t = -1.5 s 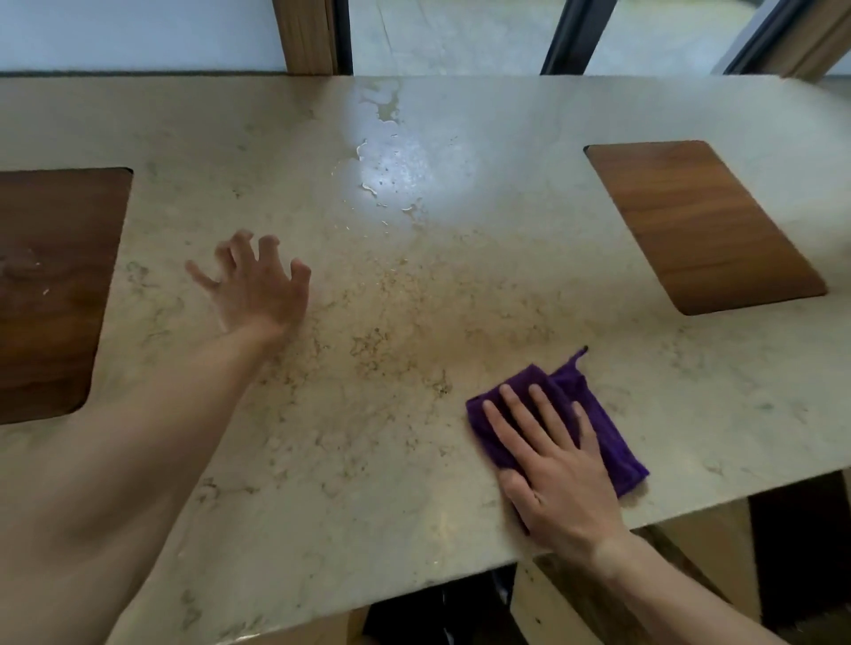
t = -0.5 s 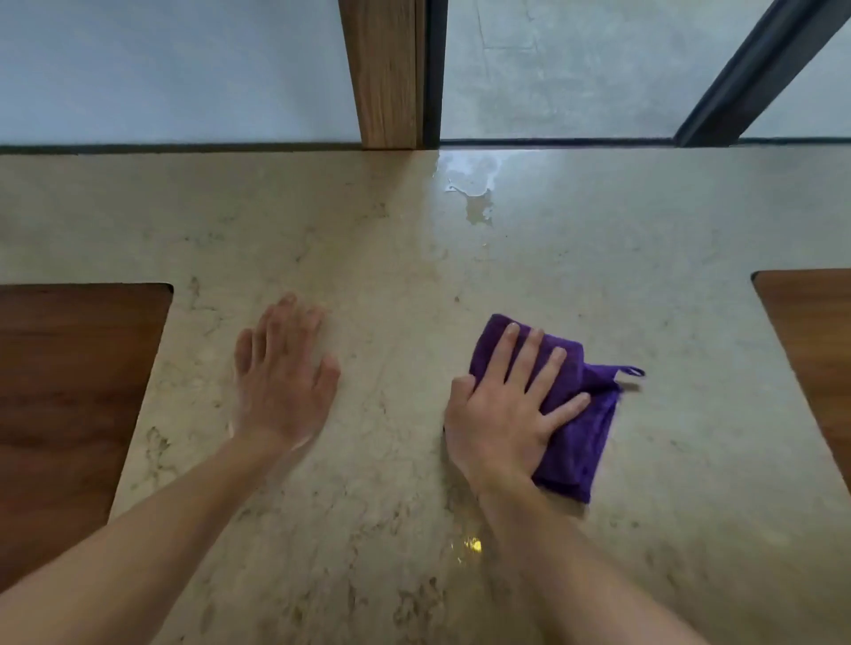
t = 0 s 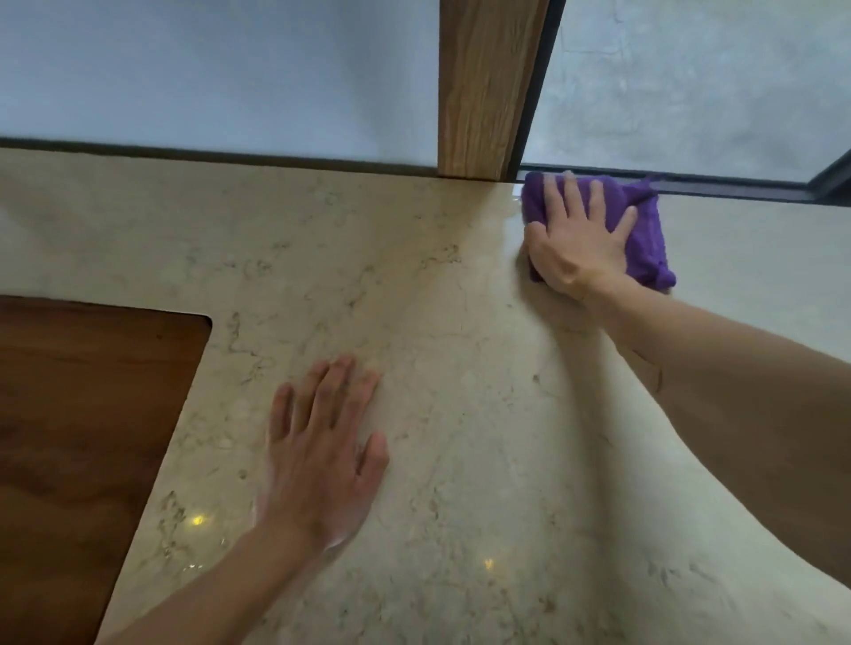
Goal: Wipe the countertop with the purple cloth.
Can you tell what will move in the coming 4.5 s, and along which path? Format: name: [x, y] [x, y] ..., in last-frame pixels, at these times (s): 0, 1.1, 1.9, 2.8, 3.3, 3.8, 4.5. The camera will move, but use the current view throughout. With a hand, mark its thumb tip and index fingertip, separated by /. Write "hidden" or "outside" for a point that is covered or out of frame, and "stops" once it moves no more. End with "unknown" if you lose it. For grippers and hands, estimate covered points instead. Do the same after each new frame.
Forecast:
purple cloth: [596, 229] outside outside [437, 256] [371, 612] outside [326, 628]
left hand: [372, 433]/[364, 372] [290, 560]/[274, 479] [232, 380]/[215, 332] [235, 374]/[217, 325] [182, 450]/[183, 391] [25, 569]/[46, 495] [29, 509]/[29, 446]
right hand: [536, 224]/[546, 182] outside [401, 599]/[466, 528] [388, 273]/[370, 228] outside/[278, 568] outside [260, 546]/[316, 495]

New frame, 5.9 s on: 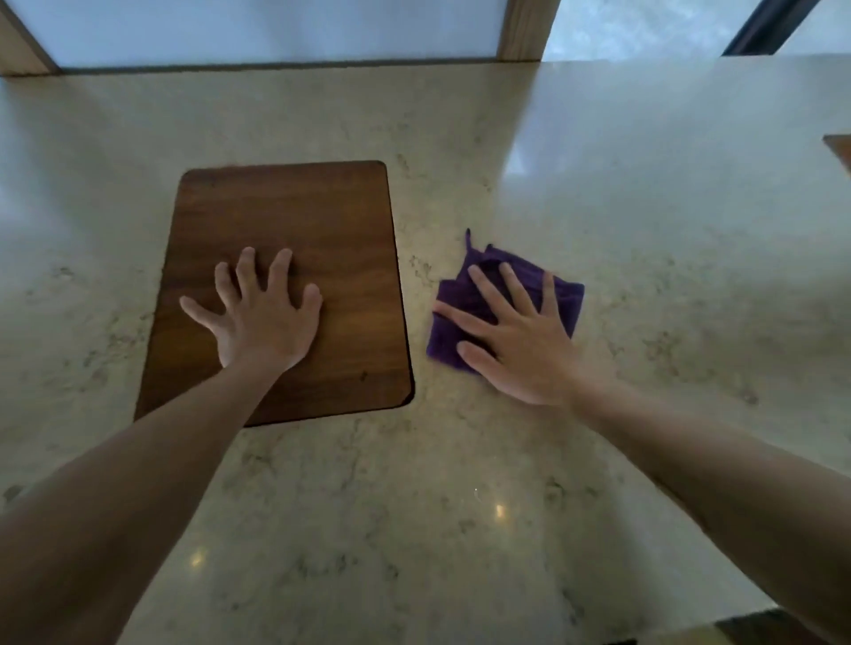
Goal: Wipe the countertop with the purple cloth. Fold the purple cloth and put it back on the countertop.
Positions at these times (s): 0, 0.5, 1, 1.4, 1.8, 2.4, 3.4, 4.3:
purple cloth: [505, 313] [579, 578] [494, 425] [449, 164] [399, 101] [450, 372] outside hidden
left hand: [310, 284]/[285, 257] [310, 284]/[284, 254] [314, 286]/[285, 254] [313, 289]/[287, 272] [314, 293]/[286, 269] [322, 350]/[300, 306] outside unknown
right hand: [459, 336]/[442, 296] [498, 582]/[514, 516] [416, 408]/[443, 368] [395, 148]/[415, 125] [365, 113]/[352, 91] [401, 412]/[382, 353] outside/[504, 584] unknown

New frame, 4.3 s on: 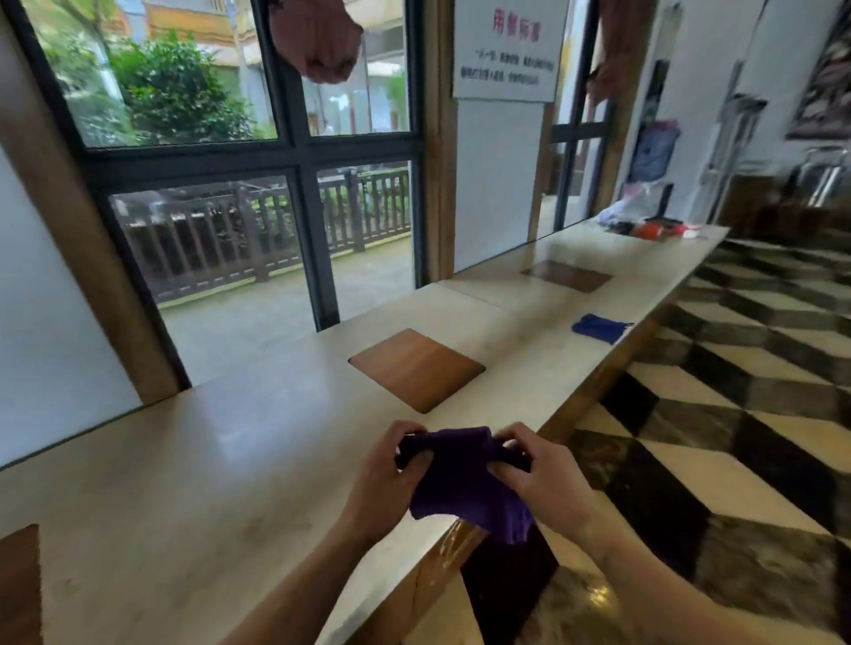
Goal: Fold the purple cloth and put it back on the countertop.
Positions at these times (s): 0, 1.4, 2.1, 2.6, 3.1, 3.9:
purple cloth: [465, 479] [634, 304] [688, 257] [626, 257] [578, 287] [559, 314]
left hand: [428, 442]/[439, 429] [614, 284]/[618, 273] [667, 246]/[671, 237] [606, 251]/[607, 246] [560, 284]/[558, 281] [538, 311]/[534, 309]
right hand: [496, 457]/[495, 436] [659, 294]/[659, 284] [707, 248]/[706, 241] [632, 249]/[632, 242] [576, 278]/[573, 276] [549, 304]/[545, 304]

